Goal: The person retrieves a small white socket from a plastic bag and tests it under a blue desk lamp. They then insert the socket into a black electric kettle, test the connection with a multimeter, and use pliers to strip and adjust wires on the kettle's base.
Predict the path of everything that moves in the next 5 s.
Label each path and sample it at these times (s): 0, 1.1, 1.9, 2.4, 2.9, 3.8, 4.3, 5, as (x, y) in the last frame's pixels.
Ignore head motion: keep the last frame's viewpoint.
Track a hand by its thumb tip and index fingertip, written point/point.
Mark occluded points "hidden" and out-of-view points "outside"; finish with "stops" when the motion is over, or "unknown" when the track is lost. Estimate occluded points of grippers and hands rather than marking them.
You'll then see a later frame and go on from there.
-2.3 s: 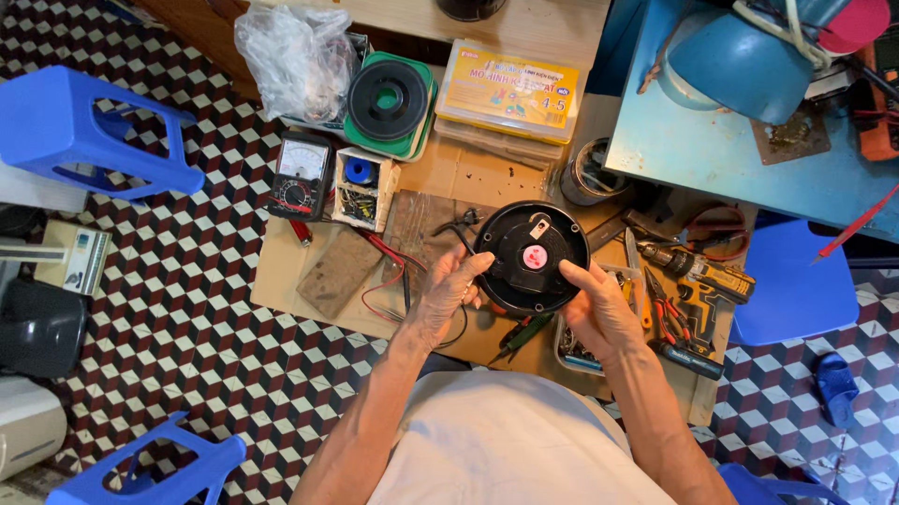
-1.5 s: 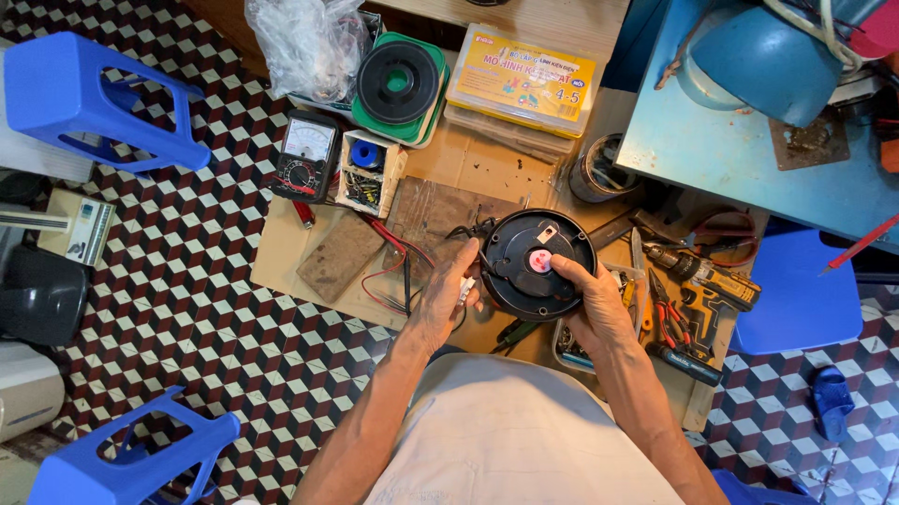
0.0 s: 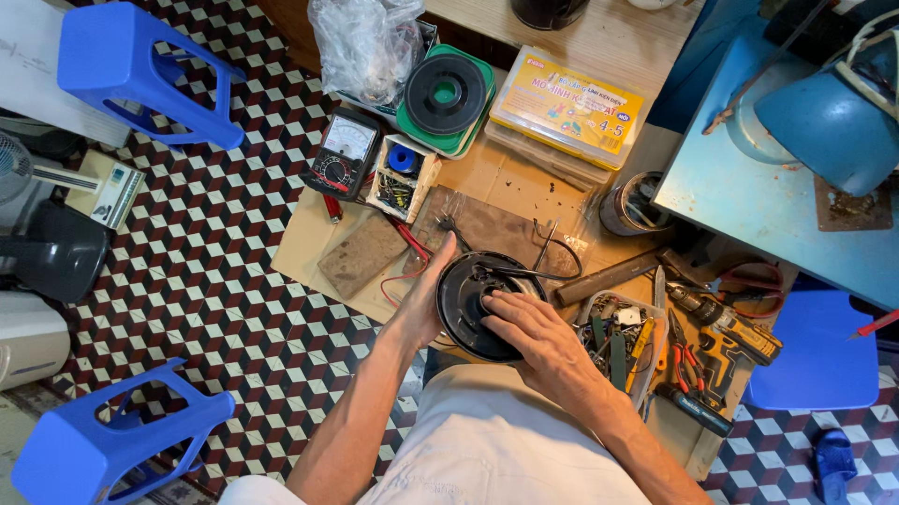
round black kettle base with cord: (486, 304) (468, 288) (497, 247) (509, 227) (562, 212) (579, 174) stops
left hand: (448, 244)/(488, 265) (426, 269)/(437, 269) (460, 229)/(467, 231) (483, 261)/(459, 270) (695, 198)/(682, 215) (679, 212)/(674, 217) (688, 217)/(691, 214) (683, 225)/(684, 221)
right hand: (521, 360)/(490, 321) (636, 233)/(632, 223) (676, 281)/(658, 274) (681, 252)/(661, 251) (690, 240)/(667, 246) (711, 234)/(702, 229) (709, 225)/(707, 212) (707, 213)/(714, 210)

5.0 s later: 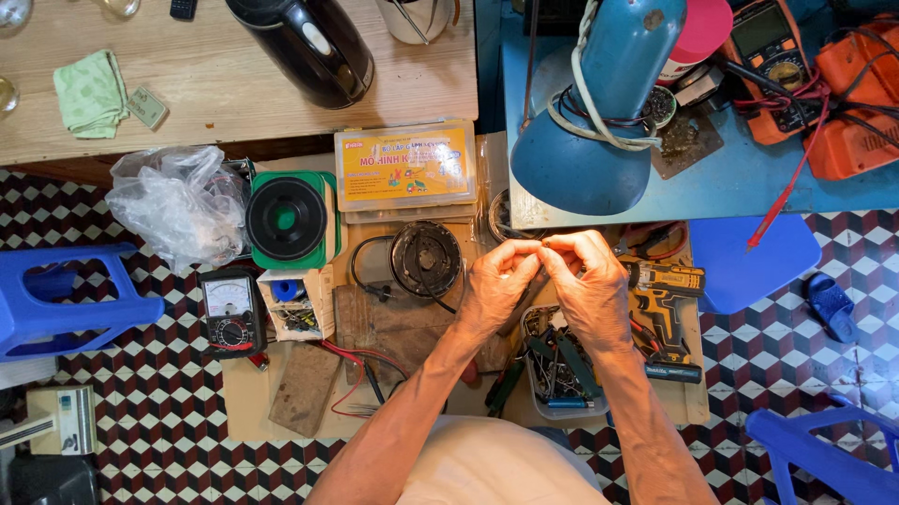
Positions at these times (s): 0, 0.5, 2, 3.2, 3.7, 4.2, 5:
round black kettle base with cord: (426, 260) (422, 260) (422, 259) (419, 261) (422, 262) (418, 273) (417, 289)
left hand: (537, 259)/(541, 249) (534, 259)/(536, 250) (547, 282)/(551, 274) (532, 269)/(526, 272) (524, 270)/(528, 262) (524, 308)/(520, 303) (463, 349)/(466, 341)
right hand: (544, 251)/(549, 244) (556, 246)/(556, 235) (572, 262)/(565, 268) (556, 270)/(546, 270) (616, 185)/(605, 182) (533, 304)/(529, 306) (575, 403)/(581, 401)

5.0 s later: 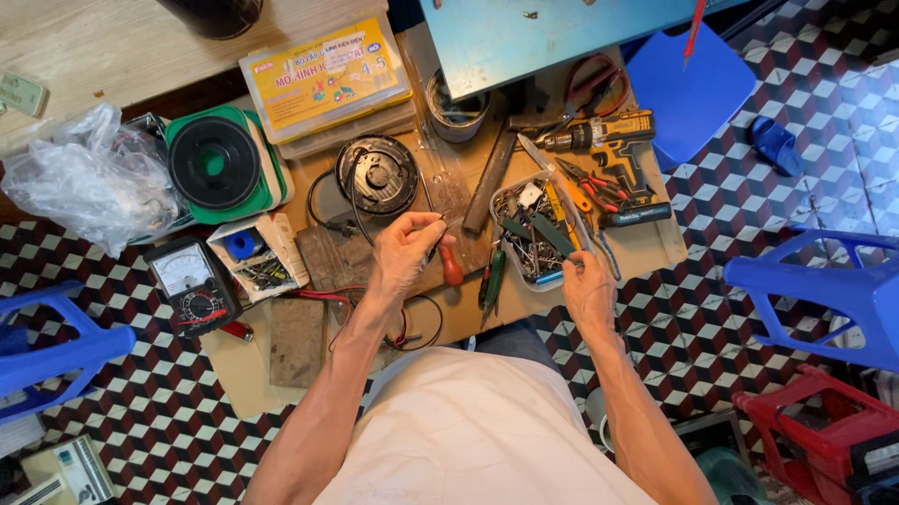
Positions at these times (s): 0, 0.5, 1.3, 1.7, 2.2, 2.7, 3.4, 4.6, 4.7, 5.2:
round black kettle base with cord: (377, 175) (374, 181) (414, 156) (428, 139) (426, 131) (410, 137) (400, 142) (404, 145) (406, 143) (398, 140)
small white socket: hidden (378, 293) (441, 250) (472, 228) (491, 211) (488, 214) hidden (488, 222) (482, 228) (479, 234)
red-handled pliers: (597, 187) (597, 187) (597, 187) (590, 175) (606, 182) (567, 195) (584, 201) stops
left hand: (440, 224)/(443, 221) (387, 247)/(391, 244) (462, 211)/(463, 210) (472, 183)/(471, 185) (492, 162)/(489, 168) (483, 168)/(481, 169) (474, 171)/(476, 173) (481, 179)/(482, 179) (480, 183)/(479, 183) (472, 188)/(473, 191)
right hand: (567, 263)/(573, 261) (484, 300)/(501, 286) (611, 195)/(620, 174) (596, 191)/(602, 194) (600, 195)/(603, 200) (572, 179)/(571, 186) (570, 185)/(566, 195) (570, 92)/(574, 81) (559, 33)/(566, 15) outside

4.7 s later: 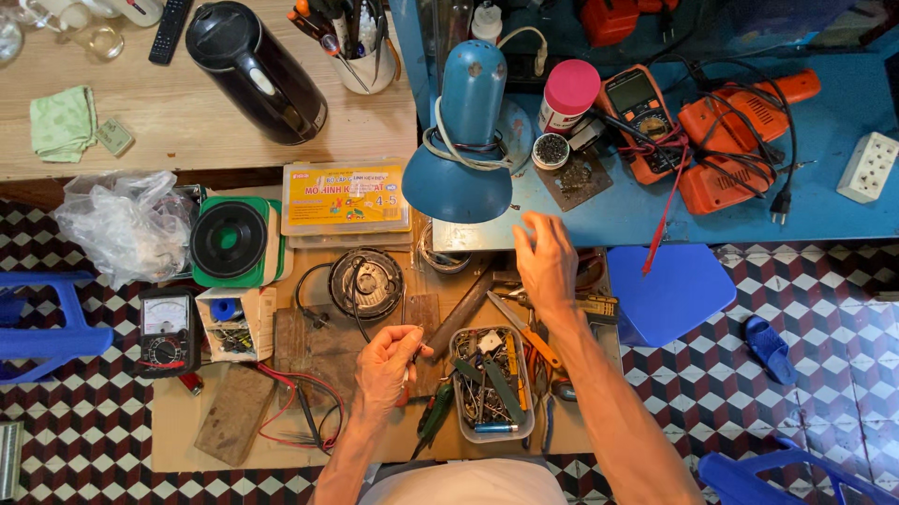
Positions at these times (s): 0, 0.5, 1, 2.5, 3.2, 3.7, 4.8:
round black kettle base with cord: (365, 283) (360, 279) (346, 283) (343, 289) (351, 278) (343, 285) (326, 292)
small white socket: (406, 375) (402, 380) (389, 393) (361, 412) (382, 401) (390, 403) hidden
tiny metal contact piece: (515, 208) hidden hidden hidden hidden hidden (440, 240)
left hand: (416, 335)/(420, 332) (407, 337)/(412, 337) (386, 354)/(392, 353) (364, 367)/(373, 368) (385, 356)/(394, 358) (388, 362)/(396, 361) (398, 299)/(412, 296)
right hand: (517, 233)/(525, 221) (525, 187)/(531, 180) (440, 287)/(443, 276) (500, 212)/(503, 206) (518, 187)/(524, 190) (470, 223)/(475, 211) (461, 246)/(454, 236)

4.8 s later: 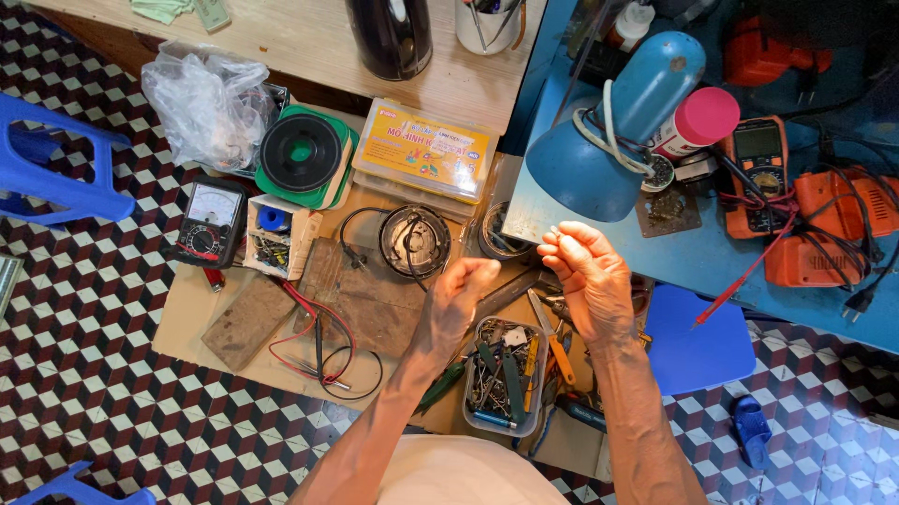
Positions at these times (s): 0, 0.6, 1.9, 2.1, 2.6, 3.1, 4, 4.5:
round black kettle base with cord: (414, 241) (428, 227) stops
left hand: (485, 272)/(494, 273) (547, 206)/(556, 211) (546, 216)/(549, 226) (544, 218)/(549, 221) (544, 215)/(549, 217) (542, 212)/(545, 224) (546, 208)/(549, 216) (543, 219)/(550, 221)
right hand: (569, 242)/(563, 230) (581, 216)/(572, 205) (563, 228)/(558, 222) (572, 226)/(565, 217) (569, 226)/(563, 219) stops

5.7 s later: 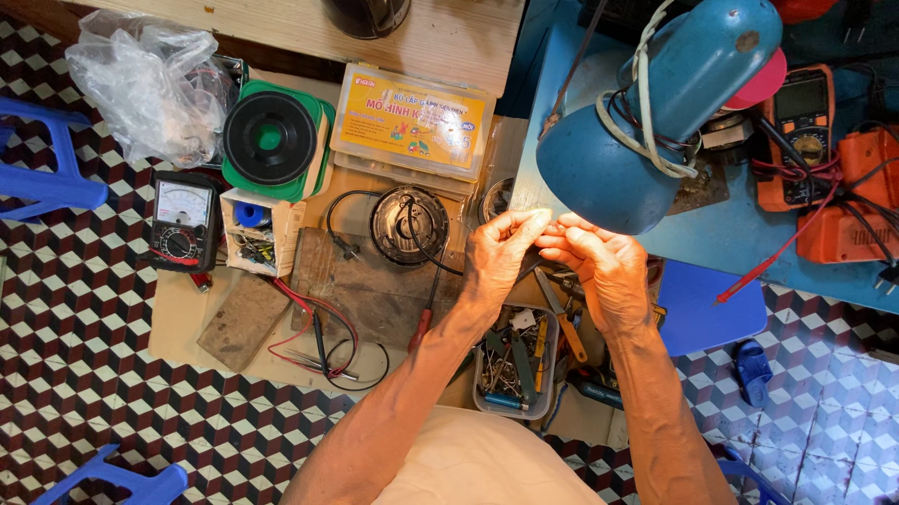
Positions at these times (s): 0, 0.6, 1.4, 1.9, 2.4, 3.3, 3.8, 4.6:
round black kettle base with cord: (409, 224) (438, 225) (429, 239) (413, 233) hidden hidden hidden hidden
small white socket: hidden (483, 283) hidden hidden hidden outside outside outside
left hand: (542, 220)/(546, 214) (511, 253)/(514, 238) (458, 330)/(460, 319) (442, 336)/(442, 326) (515, 476)/(522, 461) outside outside outside
right hand: (575, 230)/(561, 221) (661, 215)/(657, 199) (633, 164)/(638, 170) (545, 451)/(541, 443) outside outside outside outside

